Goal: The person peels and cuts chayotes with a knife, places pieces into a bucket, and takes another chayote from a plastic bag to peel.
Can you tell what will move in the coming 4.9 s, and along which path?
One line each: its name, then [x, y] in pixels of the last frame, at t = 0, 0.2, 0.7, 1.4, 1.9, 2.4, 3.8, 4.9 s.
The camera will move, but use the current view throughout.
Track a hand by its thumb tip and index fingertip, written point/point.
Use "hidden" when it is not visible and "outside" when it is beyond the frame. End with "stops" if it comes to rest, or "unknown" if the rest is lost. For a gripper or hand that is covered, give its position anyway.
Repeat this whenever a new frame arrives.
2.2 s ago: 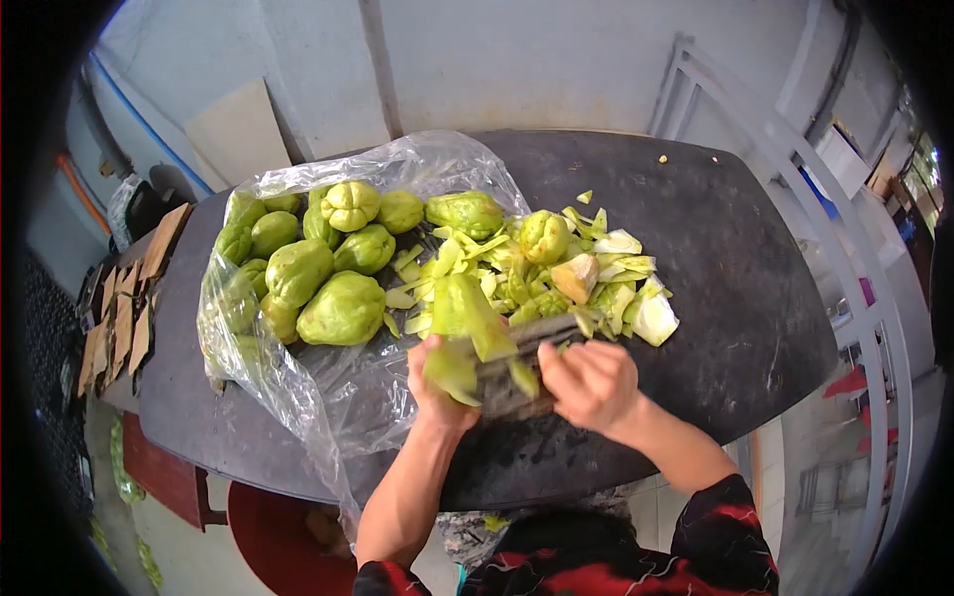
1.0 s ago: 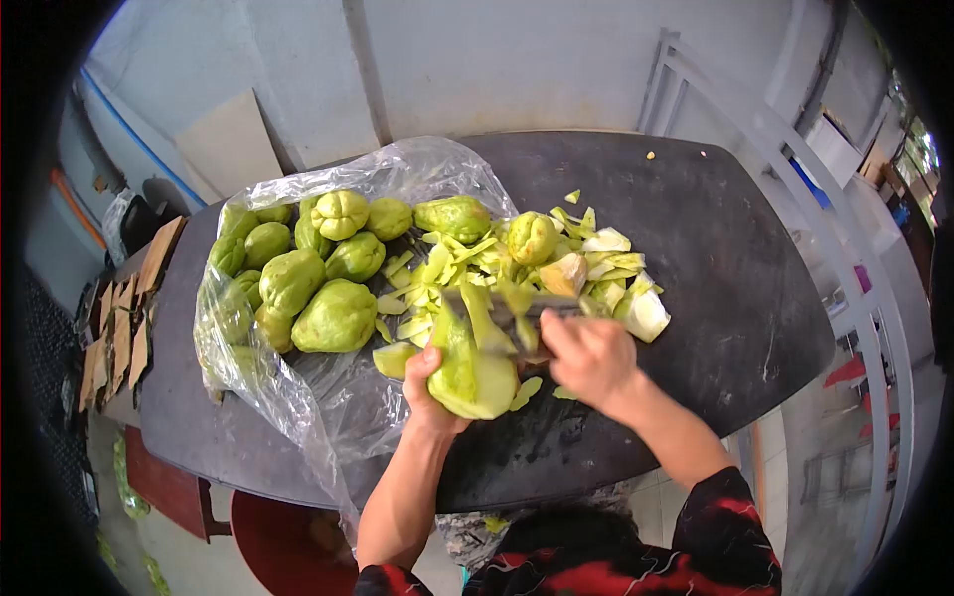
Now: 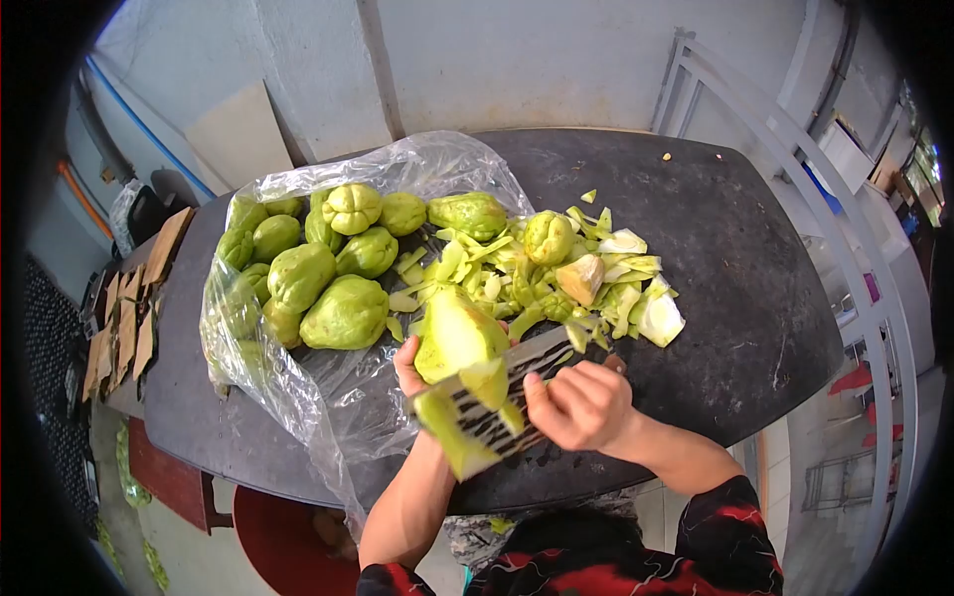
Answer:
pale green chayote: [456, 340] [440, 343] [449, 338] [468, 358] [478, 355] [452, 332] [475, 333] [462, 323]
knife with wide striped blade: [499, 399] [533, 353] [517, 364] [522, 351] [536, 322] [528, 361] [509, 399] [510, 378]
left hand: [404, 337]/[470, 310] [392, 335]/[443, 300] [403, 340]/[456, 303] [421, 355]/[474, 309] [429, 346]/[483, 303] [412, 324]/[457, 294] [434, 350]/[498, 310] [419, 322]/[464, 304]
right hand: [543, 387]/[539, 380] [569, 361]/[560, 344] [562, 371]/[553, 354] [572, 364]/[562, 342] [576, 345]/[575, 331] [567, 365]/[561, 348] [558, 395]/[553, 380] [554, 369]/[550, 356]

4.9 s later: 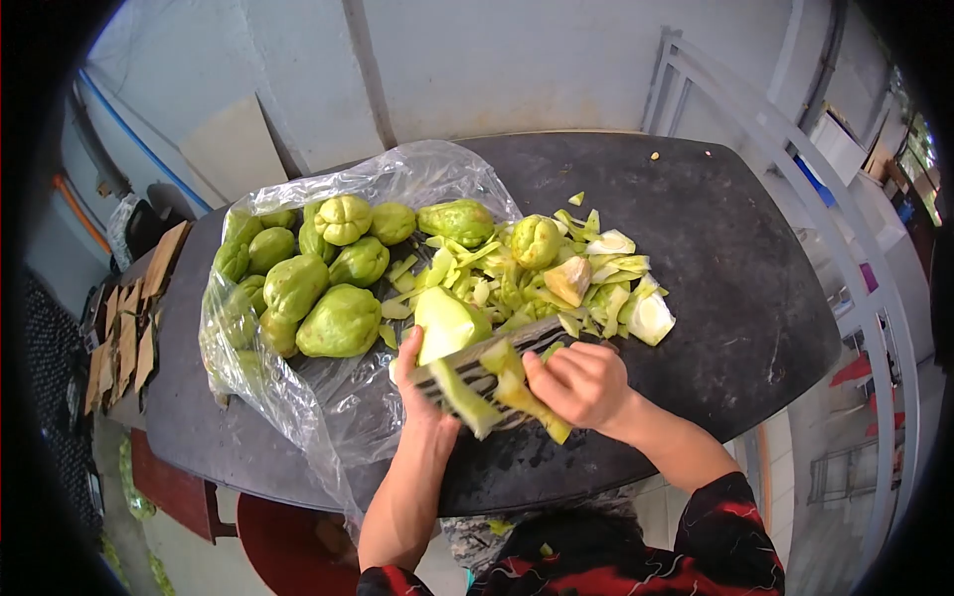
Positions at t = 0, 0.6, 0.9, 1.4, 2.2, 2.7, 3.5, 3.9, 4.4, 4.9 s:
pale green chayote: [450, 328] [451, 342] [458, 330] [463, 330] [455, 347] [455, 335] [453, 331] [459, 329] [464, 353] [440, 337]
knife with wide striped blade: [496, 380] [519, 348] [497, 392] [507, 384] [526, 327] [486, 394] [495, 388] [501, 387] [506, 365] [506, 369]
left hand: [408, 328]/[452, 310] [420, 341]/[454, 310] [421, 350]/[460, 319] [430, 359]/[470, 316] [401, 339]/[455, 308] [408, 333]/[467, 314] [415, 348]/[464, 316] [423, 357]/[470, 321] [422, 361]/[473, 320] [394, 328]/[449, 302]
right hand: [539, 370]/[535, 358] [557, 356]/[553, 340] [544, 380]/[539, 365] [548, 377]/[542, 359] [561, 352]/[560, 329] [531, 384]/[525, 374] [539, 385]/[534, 366] [541, 375]/[540, 360] [546, 363]/[543, 348] [542, 376]/[541, 354]

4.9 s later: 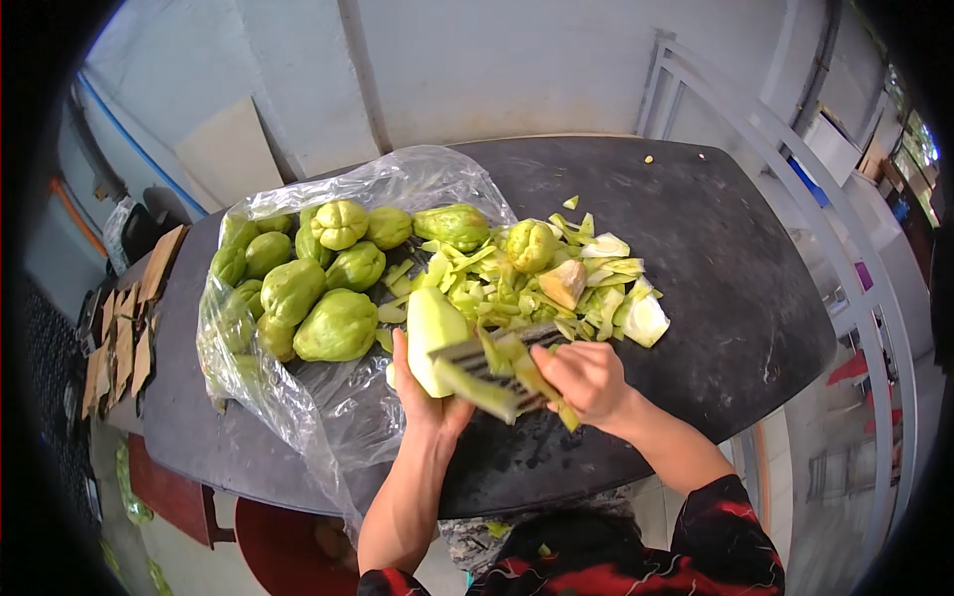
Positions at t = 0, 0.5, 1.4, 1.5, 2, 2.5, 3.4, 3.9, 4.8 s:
pale green chayote: [437, 340] [439, 347] [436, 354] [431, 356] [449, 341] [455, 368] [442, 350] [432, 345] [442, 357]
knife with wide striped blade: [502, 371] [476, 407] [496, 373] [493, 377] [486, 391] [520, 321] [471, 408] [487, 374] [507, 352]
left hand: [391, 332]/[445, 306] [396, 342]/[438, 313] [395, 343]/[443, 302] [392, 347]/[443, 301] [405, 356]/[457, 304] [404, 365]/[466, 309] [398, 338]/[456, 313] [396, 339]/[450, 317] [408, 355]/[450, 313]
right hand: [538, 378]/[537, 356] [517, 396]/[510, 387] [535, 380]/[526, 355] [537, 383]/[526, 358] [532, 377]/[526, 360] [551, 345]/[553, 336] [517, 394]/[511, 387] [531, 367]/[527, 358] [547, 362]/[537, 345]

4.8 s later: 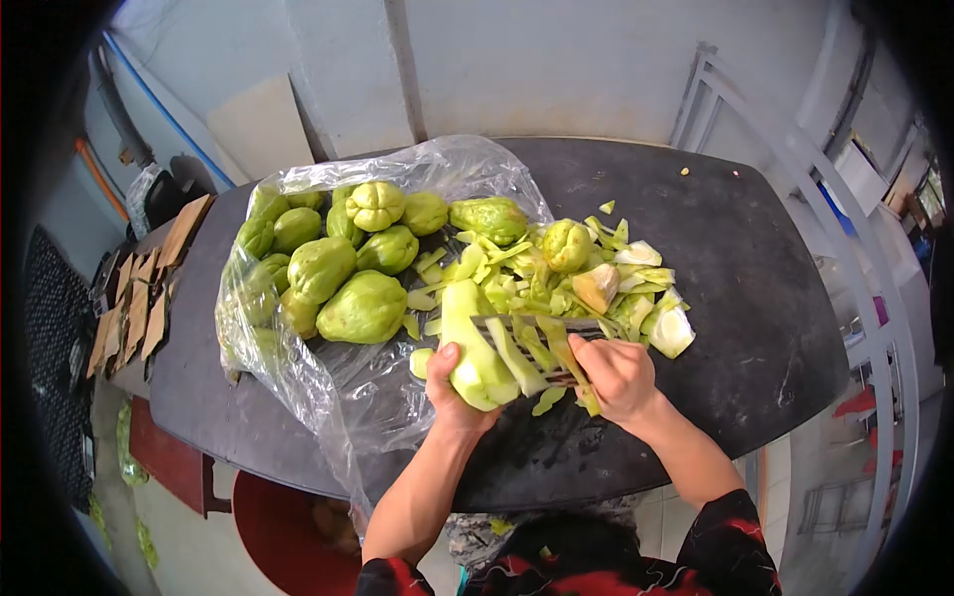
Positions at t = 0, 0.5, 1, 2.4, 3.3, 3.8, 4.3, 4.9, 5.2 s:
pale green chayote: [474, 349] [481, 350] [505, 365] [467, 337] [477, 339] [477, 335] [477, 333] [483, 341] [498, 361]
knife with wide striped blade: [540, 350] [538, 345] [553, 333] [556, 322] [507, 395] [513, 399] [522, 377] [532, 369] [546, 333]
left hand: [442, 344]/[485, 305] [450, 353]/[494, 310] [477, 373]/[512, 320] [426, 323]/[469, 299] [432, 329]/[494, 312] [442, 337]/[502, 309] [439, 338]/[487, 301] [450, 352]/[496, 306] [461, 357]/[504, 310]
right hand: [578, 363]/[571, 345] [575, 358]/[571, 345] [585, 351]/[582, 334] [594, 347]/[597, 332] [548, 381]/[547, 373] [560, 391]/[554, 377] [568, 373]/[566, 358] [582, 376]/[572, 356] [584, 356]/[582, 344]

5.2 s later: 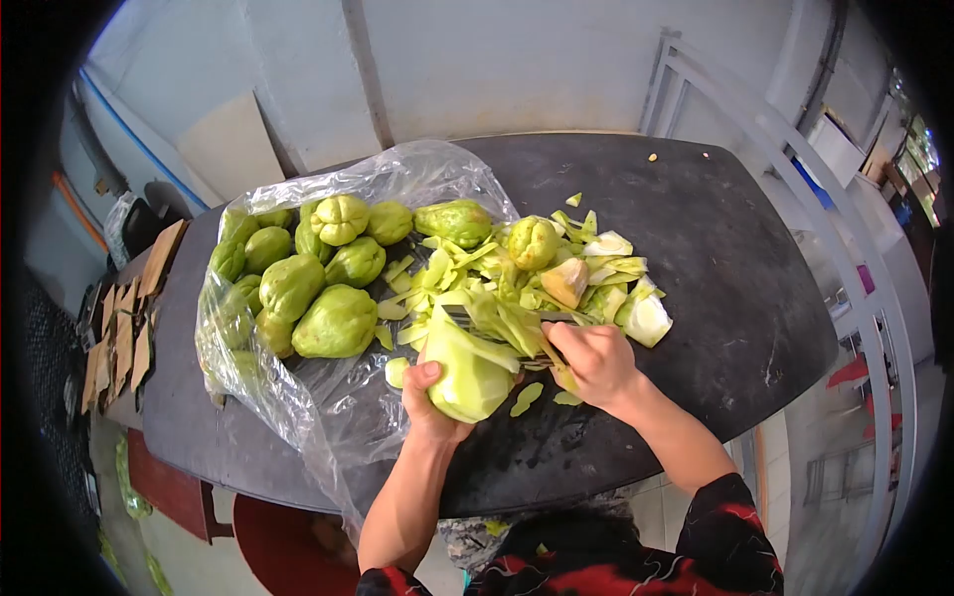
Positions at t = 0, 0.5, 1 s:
pale green chayote: [465, 367] [470, 358] [449, 347]
knife with wide striped blade: [513, 334] [527, 315] [482, 405]
left hand: [426, 366]/[469, 314] [424, 362]/[476, 309] [404, 342]/[462, 312]
right hand: [553, 354]/[550, 342] [559, 346]/[562, 330] [530, 394]/[521, 385]

